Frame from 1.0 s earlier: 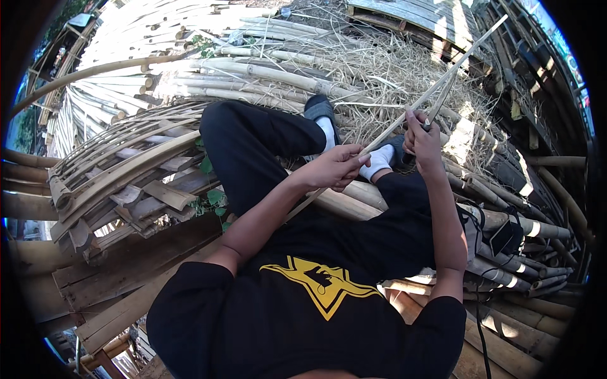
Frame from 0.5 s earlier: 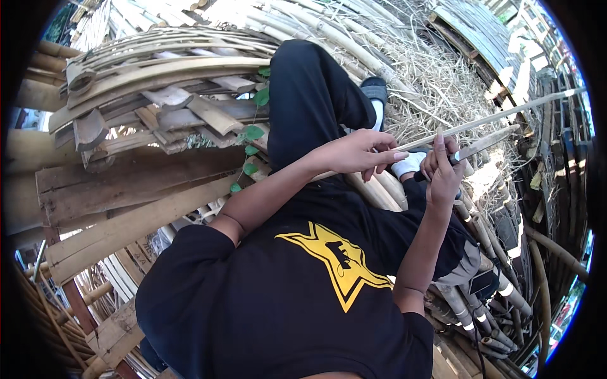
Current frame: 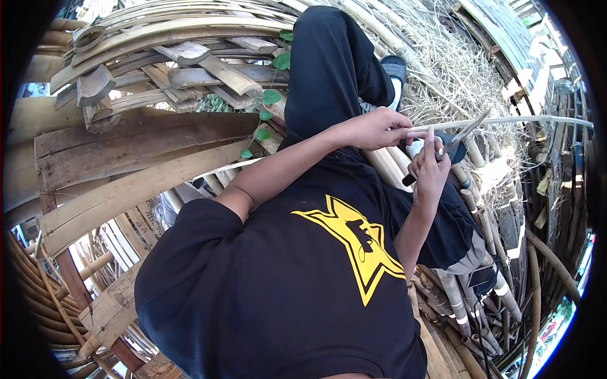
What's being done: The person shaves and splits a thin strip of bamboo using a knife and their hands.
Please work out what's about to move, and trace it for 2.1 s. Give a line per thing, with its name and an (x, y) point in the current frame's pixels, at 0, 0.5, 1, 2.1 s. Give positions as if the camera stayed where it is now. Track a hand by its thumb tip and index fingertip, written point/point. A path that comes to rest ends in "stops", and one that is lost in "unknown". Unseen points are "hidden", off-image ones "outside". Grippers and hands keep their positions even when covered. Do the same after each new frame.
long thin bamboo strip: (408, 131) (404, 112) (409, 107) (416, 98)
knife with black handle: (452, 144) (438, 122) (431, 110) (443, 101)
left hand: (414, 133)/(408, 143) (406, 118)/(401, 125) (409, 114)/(404, 116) (415, 103)/(413, 101)
right hand: (431, 133)/(420, 137) (436, 133)/(437, 140) (436, 123)/(439, 132) (447, 108)/(453, 116)

